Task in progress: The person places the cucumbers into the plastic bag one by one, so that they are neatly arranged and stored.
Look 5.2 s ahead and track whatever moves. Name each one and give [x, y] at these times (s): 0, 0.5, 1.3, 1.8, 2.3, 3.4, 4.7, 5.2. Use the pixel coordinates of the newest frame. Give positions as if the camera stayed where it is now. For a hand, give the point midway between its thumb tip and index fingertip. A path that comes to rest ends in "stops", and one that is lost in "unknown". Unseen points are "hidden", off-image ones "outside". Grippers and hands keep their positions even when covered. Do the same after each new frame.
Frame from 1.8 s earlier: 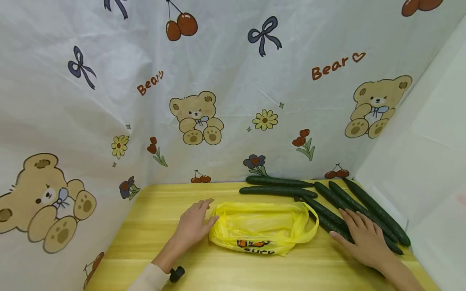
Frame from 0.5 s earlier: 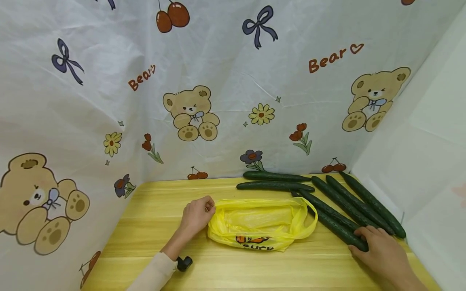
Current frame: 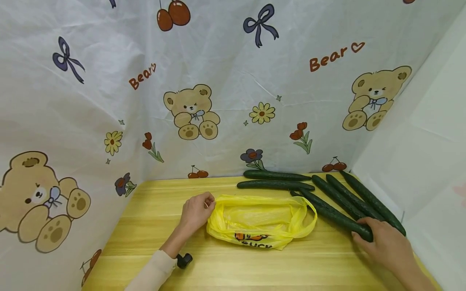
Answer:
yellow plastic bag: [256, 222] [256, 223] [255, 222] [256, 223] [256, 222] [252, 219] [250, 215] [250, 214]
dark green cucumber: [336, 217] [337, 212] [329, 206] [301, 206] [276, 213] [257, 213] [250, 204] [255, 203]
left hand: [217, 204] [216, 205] [217, 203] [217, 203] [218, 202] [218, 189] [223, 192] [222, 193]
right hand: [358, 229] [359, 222] [352, 213] [327, 214] [301, 216] [285, 214] [277, 198] [292, 196]

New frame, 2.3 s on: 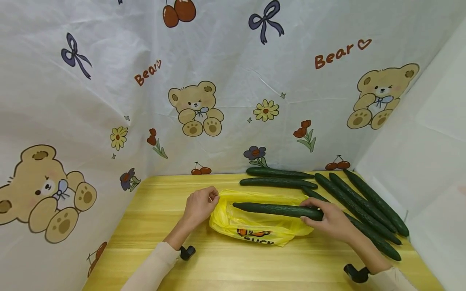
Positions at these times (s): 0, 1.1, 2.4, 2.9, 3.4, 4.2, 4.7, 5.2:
yellow plastic bag: [258, 219] [255, 216] [252, 212] stops
dark green cucumber: [278, 210] [259, 209] [254, 201] [259, 200] stops
dark green cucumber: [355, 223] [355, 223] [355, 223] [355, 223] [355, 223] [347, 218] [345, 217] [346, 212]
left hand: [221, 198] [221, 186] [226, 189] [225, 189] [222, 189] stops
right hand: [303, 214] [287, 211] [280, 196] [295, 194] [337, 205] [364, 228] [364, 227] [366, 220]

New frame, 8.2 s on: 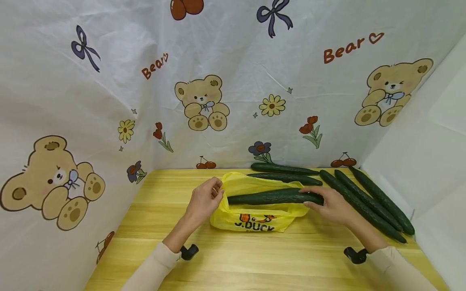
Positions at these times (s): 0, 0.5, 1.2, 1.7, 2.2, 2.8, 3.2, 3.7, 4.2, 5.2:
dark green cucumber: [273, 196] [258, 198] [251, 199] [258, 196] [262, 195] stops
dark green cucumber: [362, 208] [362, 208] [362, 208] [362, 208] [362, 208] [362, 208] [359, 203] [358, 202] [360, 195] [362, 192]
left hand: [226, 191] [228, 192] [226, 190] [227, 190] [227, 191] [232, 219] [228, 218] [230, 217] stops
right hand: [305, 199] [285, 197] [268, 200] [278, 192] [306, 193] [358, 207] [377, 218] [379, 221] [385, 207] [385, 200]

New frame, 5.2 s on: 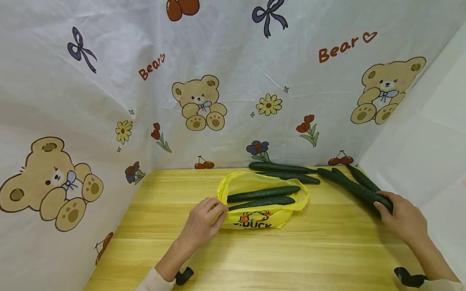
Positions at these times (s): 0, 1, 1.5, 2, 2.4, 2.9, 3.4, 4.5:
dark green cucumber: [358, 189] [332, 188] [303, 194] [274, 199] [260, 202] [253, 207] [253, 206] [259, 206]
right hand: [381, 197] [359, 193] [331, 194] [298, 194] [280, 197] [276, 207] [280, 212] [301, 205]

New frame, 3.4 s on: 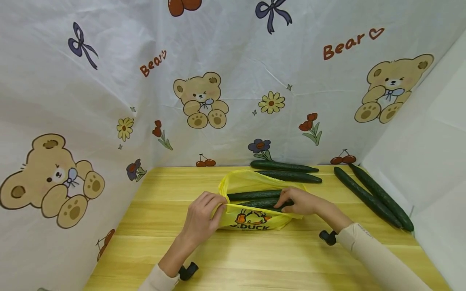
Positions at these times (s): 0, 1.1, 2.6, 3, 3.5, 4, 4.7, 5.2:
dark green cucumber: [367, 198] [367, 198] [364, 194] [365, 190] [364, 188] [357, 187] [323, 194] [290, 191]
left hand: [229, 205] [227, 212] [244, 178] [246, 172] [247, 166] stops
right hand: [282, 211] [303, 205] [380, 207] [385, 201] [387, 197] [380, 196] [344, 198] [310, 191]

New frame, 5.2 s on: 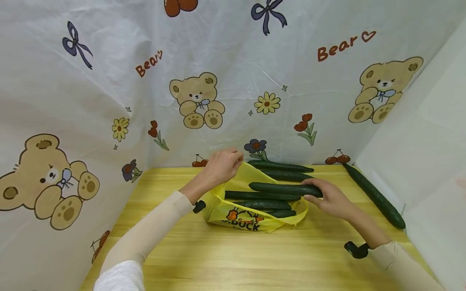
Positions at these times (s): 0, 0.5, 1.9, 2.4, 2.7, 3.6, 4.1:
dark green cucumber: [285, 190] [263, 186] [258, 188] stops
dark green cucumber: [376, 196] [376, 196] [376, 196] [376, 196] [376, 196] [371, 189] [368, 184]
right hand: [306, 191] [281, 187] [313, 177] [359, 184] [385, 194] [388, 198] [389, 195]

